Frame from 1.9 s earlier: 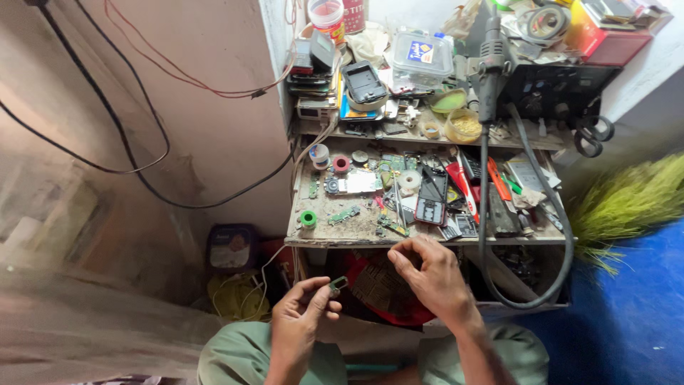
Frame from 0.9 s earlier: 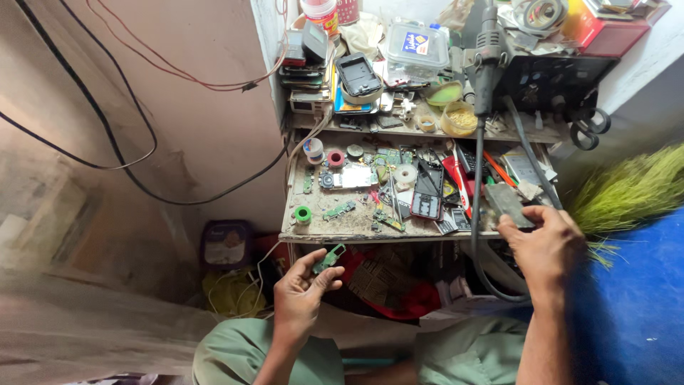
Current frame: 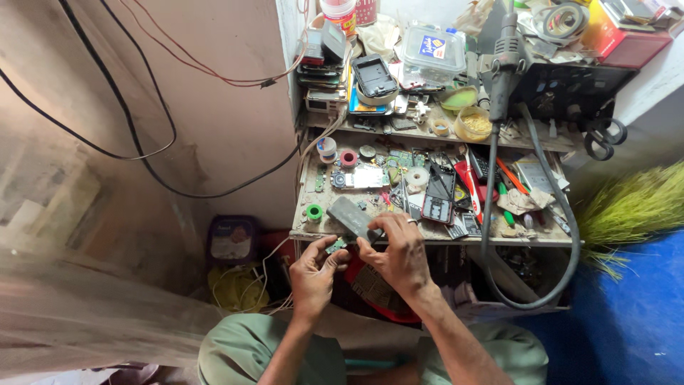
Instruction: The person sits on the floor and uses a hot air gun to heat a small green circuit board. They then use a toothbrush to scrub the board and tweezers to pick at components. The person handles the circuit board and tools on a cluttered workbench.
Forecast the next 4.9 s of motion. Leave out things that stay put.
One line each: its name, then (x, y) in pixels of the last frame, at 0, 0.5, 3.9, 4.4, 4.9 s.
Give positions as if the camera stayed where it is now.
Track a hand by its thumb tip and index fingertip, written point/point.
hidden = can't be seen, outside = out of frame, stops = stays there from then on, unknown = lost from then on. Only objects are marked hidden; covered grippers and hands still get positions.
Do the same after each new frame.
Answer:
hot air gun with hose: (504, 64) (504, 64) (504, 64) (504, 64) (505, 48)
right hand: (363, 240)/(375, 228) (370, 246)/(385, 227) (556, 115)/(566, 108) (519, 100)/(537, 96) (507, 90)/(528, 76)

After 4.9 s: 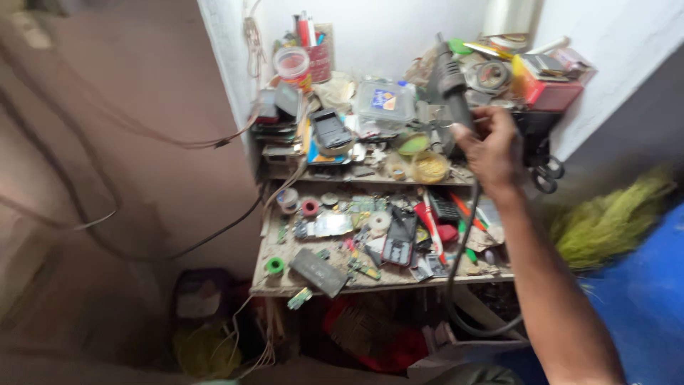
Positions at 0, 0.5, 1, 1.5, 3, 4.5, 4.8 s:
hot air gun with hose: (454, 90) (372, 317) (382, 323) (398, 292) (326, 231) stops
metal tweezers: hidden (363, 351) (346, 336) (330, 321) (329, 309) stops
left hand: (304, 380)/(313, 372) (380, 361)/(376, 337) (394, 347)/(405, 346) (338, 332)/(347, 324) (330, 299)/(333, 316) stops
right hand: (459, 127)/(476, 115) (387, 363)/(408, 334) (392, 370)/(413, 345) (403, 303)/(419, 282) (315, 220)/(330, 217) stops

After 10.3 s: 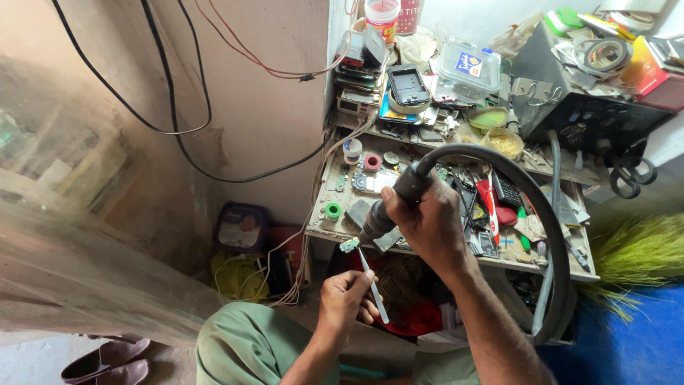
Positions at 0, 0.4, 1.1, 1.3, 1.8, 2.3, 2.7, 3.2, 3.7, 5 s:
gray rectangular block: (366, 217) (366, 217) (366, 217) (366, 217) (366, 217) (366, 217) (366, 217) (366, 217) (366, 217) (415, 207)
hot air gun with hose: (393, 203) (458, 184) (594, 93) (565, 89) (545, 85) (543, 98) stops
metal tweezers: (374, 286) (372, 291) (360, 325) (362, 329) (358, 330) (341, 321) (327, 316) (345, 337) (338, 342) (356, 226)
left hand: (368, 272)/(377, 283) (368, 280)/(377, 289) (361, 319)/(367, 325) (357, 319)/(364, 327) (354, 318)/(364, 328) (346, 332)/(349, 329) (335, 324)/(333, 330) (347, 328)/(352, 336) (338, 327)/(345, 339) (355, 241)/(354, 231)
right hand: (386, 191)/(402, 196) (471, 167)/(475, 168) (606, 128)/(589, 119) (578, 118)/(566, 113) (559, 105)/(540, 101) (607, 139)/(615, 133) (610, 146)/(655, 122) (582, 155)/(594, 137) (573, 194)/(591, 178) (416, 228)/(429, 211)

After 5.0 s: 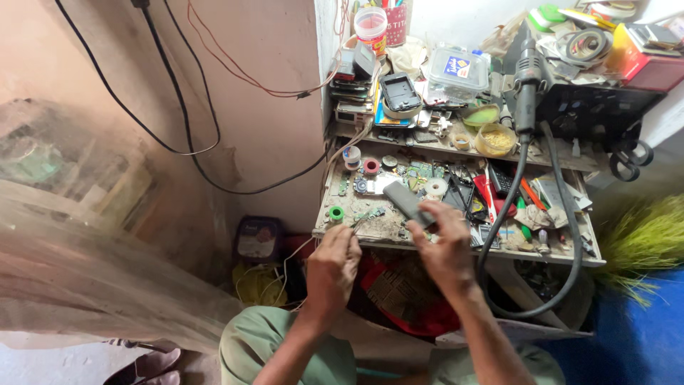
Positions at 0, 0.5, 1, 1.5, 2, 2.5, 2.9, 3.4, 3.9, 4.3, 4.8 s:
small green circuit board: (364, 232) (364, 232) (364, 232) (364, 232) (364, 232) (364, 232) (364, 232) (383, 237) (381, 235) stops
gray rectangular block: (409, 204) (466, 217) (477, 262) (476, 258) (515, 238) stops
metal tweezers: (354, 226) (360, 239) (317, 231) (317, 234) (324, 247) (328, 267) (356, 248) stops
red and white toothbrush: (489, 195) (489, 195) (489, 195) (489, 195) (489, 195) (489, 195) (489, 195) (489, 195) (483, 185) (492, 166) (419, 246)
left hand: (354, 240)/(352, 231) (358, 250)/(354, 240) (313, 247)/(308, 242) (311, 246)/(304, 245) (323, 262)/(321, 250) (337, 272)/(333, 259) (369, 250)/(359, 234) (366, 250)/(364, 234) stops
right hand: (411, 224)/(421, 207) (471, 237)/(484, 221) (483, 283)/(494, 264) (482, 278)/(491, 261) (510, 256)/(525, 252) (507, 257)/(521, 249) (513, 254)/(526, 249) (479, 212)/(495, 211) (483, 206)/(491, 209) (487, 195)/(496, 196) (441, 263)/(431, 245)

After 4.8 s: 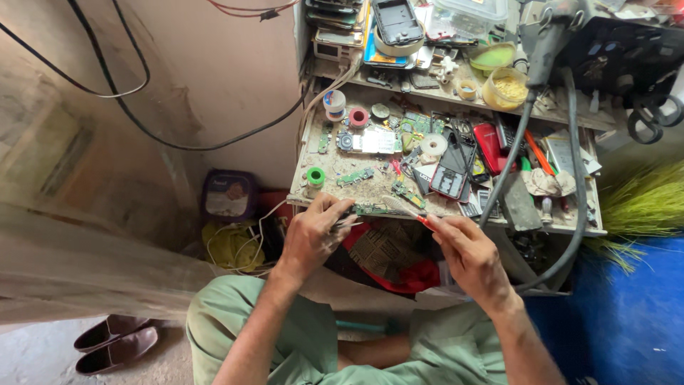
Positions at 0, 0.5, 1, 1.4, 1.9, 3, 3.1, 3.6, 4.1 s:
small green circuit board: (370, 210) (363, 211) (374, 271) (359, 286) (342, 284) (335, 288) (346, 296) (353, 316) (349, 307)
metal tweezers: (342, 222) (343, 224) (340, 278) (318, 284) (307, 285) (290, 286) (302, 290) (317, 303) (313, 304)
red and white toothbrush: (415, 216) (395, 216) (392, 249) (377, 280) (372, 311) (385, 300) (382, 291) (387, 300) (373, 309)
left hand: (352, 220)/(352, 201) (352, 221)/(352, 202) (358, 281)/(361, 257) (344, 279)/(348, 270) (336, 279)/(340, 271) (320, 280)/(325, 273) (332, 287)/(338, 280) (344, 303)/(352, 292) (339, 299)/(343, 299)
right hand: (439, 236)/(430, 216) (430, 235)/(416, 214) (401, 279)/(396, 269) (383, 309)/(380, 299) (386, 327)/(388, 310) (388, 328)/(387, 315) (379, 324)/(374, 316) (369, 336)/(364, 338) (384, 340)/(374, 321)

